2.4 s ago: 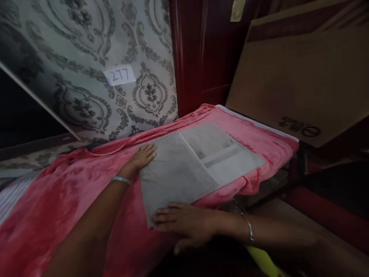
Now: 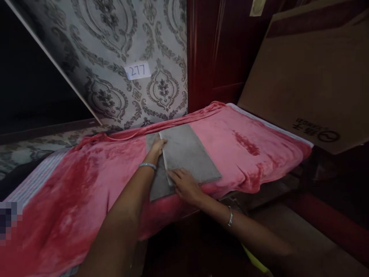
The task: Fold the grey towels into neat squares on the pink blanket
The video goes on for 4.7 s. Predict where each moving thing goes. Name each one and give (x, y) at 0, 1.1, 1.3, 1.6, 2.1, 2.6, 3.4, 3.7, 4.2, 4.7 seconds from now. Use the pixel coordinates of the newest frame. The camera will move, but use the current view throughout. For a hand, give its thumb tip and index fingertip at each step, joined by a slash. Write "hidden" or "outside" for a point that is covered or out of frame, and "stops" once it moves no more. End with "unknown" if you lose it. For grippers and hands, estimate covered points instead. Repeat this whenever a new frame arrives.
right hand: (177, 184)/(164, 170) (176, 184)/(164, 178) (176, 185)/(165, 179) (176, 186)/(164, 179) (175, 186)/(163, 180) (171, 187)/(165, 184) (176, 180)/(167, 166) (181, 196)/(170, 181) (187, 159)/(180, 149) (197, 196)/(184, 179)

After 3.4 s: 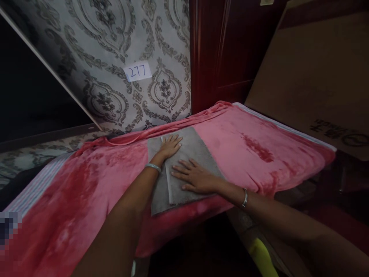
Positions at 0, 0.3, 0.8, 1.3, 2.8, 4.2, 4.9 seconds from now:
grey towel: (184, 166) (184, 166) (184, 166) (184, 166) (184, 166) (184, 165) (153, 201)
left hand: (181, 145)/(183, 138) (180, 145)/(182, 138) (197, 140)/(201, 137) (198, 141)/(201, 137) (169, 153)/(168, 143) (187, 190)/(194, 184) (103, 243)/(122, 226)
right hand: (181, 190)/(171, 175) (187, 210)/(174, 192) (192, 166)/(184, 155) (205, 211)/(190, 191) (209, 194)/(198, 178) (219, 169)/(212, 160) (190, 151)/(186, 145)

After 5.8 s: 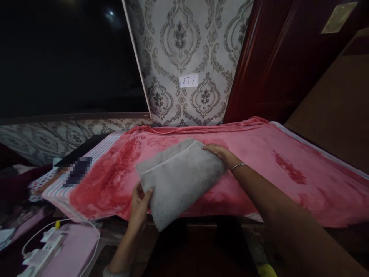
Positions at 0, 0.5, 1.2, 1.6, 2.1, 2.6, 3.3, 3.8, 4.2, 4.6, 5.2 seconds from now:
grey towel: (179, 177) (188, 161) (192, 166) stops
left hand: (152, 187)/(143, 181) (149, 157)/(145, 144) (169, 156)/(170, 147) (183, 160)/(181, 150) (183, 160)/(181, 150) (184, 159)/(182, 149) (181, 161)/(179, 152) (172, 158)/(169, 150) (200, 180)/(198, 166) (199, 186)/(196, 170) (173, 177)/(171, 167)
right hand: (201, 149)/(202, 152) (221, 142)/(220, 142) (215, 155)/(217, 146) (197, 162)/(199, 152) (210, 158)/(212, 149) (210, 157)/(212, 149) (203, 160)/(201, 152) (202, 160)/(201, 152) (209, 170)/(207, 161) (211, 172)/(209, 162) (237, 159)/(230, 149)

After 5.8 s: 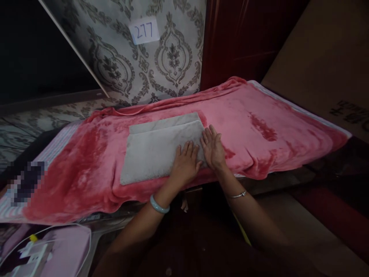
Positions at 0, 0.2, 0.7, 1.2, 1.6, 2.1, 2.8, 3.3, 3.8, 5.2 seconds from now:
left hand: (201, 161)/(197, 146) (191, 161)/(188, 146) (138, 165)/(134, 156) (161, 139)/(161, 128) (168, 133)/(165, 125) (144, 129)/(138, 125) (184, 125)/(182, 119) (139, 129)/(139, 124) (157, 146)/(156, 135) (147, 171)/(145, 156)
right hand: (221, 132)/(211, 123) (220, 133)/(211, 124) (220, 134)/(208, 125) (181, 120)/(182, 113) (179, 127)/(181, 120) (181, 123)/(183, 116) (189, 114)/(192, 110) (189, 115)/(191, 112) (189, 116)/(188, 114) (178, 156)/(177, 144)

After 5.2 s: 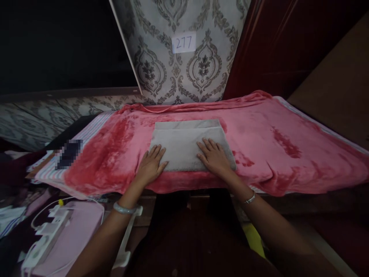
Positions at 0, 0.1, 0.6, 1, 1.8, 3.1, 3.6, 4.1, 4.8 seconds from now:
left hand: (167, 162)/(166, 149) (165, 162)/(163, 150) (153, 142)/(153, 137) (157, 132)/(149, 128) (160, 128)/(156, 129) (178, 141)/(174, 130) (177, 140)/(173, 132) (216, 148)/(215, 138) (166, 148)/(160, 139)
right hand: (196, 154)/(196, 144) (196, 154)/(196, 144) (216, 135)/(218, 124) (217, 129)/(219, 123) (213, 125)/(214, 123) (198, 131)/(202, 122) (213, 126)/(209, 123) (232, 125)/(221, 119) (228, 127)/(217, 122)

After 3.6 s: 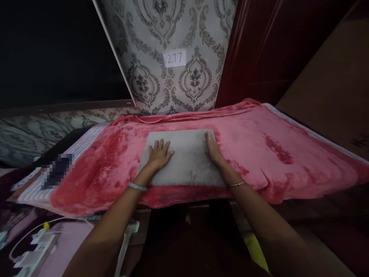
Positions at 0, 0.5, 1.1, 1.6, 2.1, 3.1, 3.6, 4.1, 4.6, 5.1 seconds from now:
left hand: (173, 151)/(169, 143) (211, 158)/(210, 147) (162, 160)/(156, 150) (201, 168)/(200, 157) (198, 175)/(194, 160) (183, 155)/(182, 144) (204, 138)/(204, 132) (170, 138)/(167, 133) (163, 146)/(160, 143) (193, 167)/(194, 157)
right hand: (207, 136)/(204, 132) (225, 134)/(215, 128) (222, 136)/(211, 131) (231, 136)/(218, 130) (225, 143)/(215, 137) (211, 124)/(210, 120) (222, 126)/(214, 122) (219, 126)/(213, 122) (217, 125)/(211, 122) (229, 137)/(215, 133)

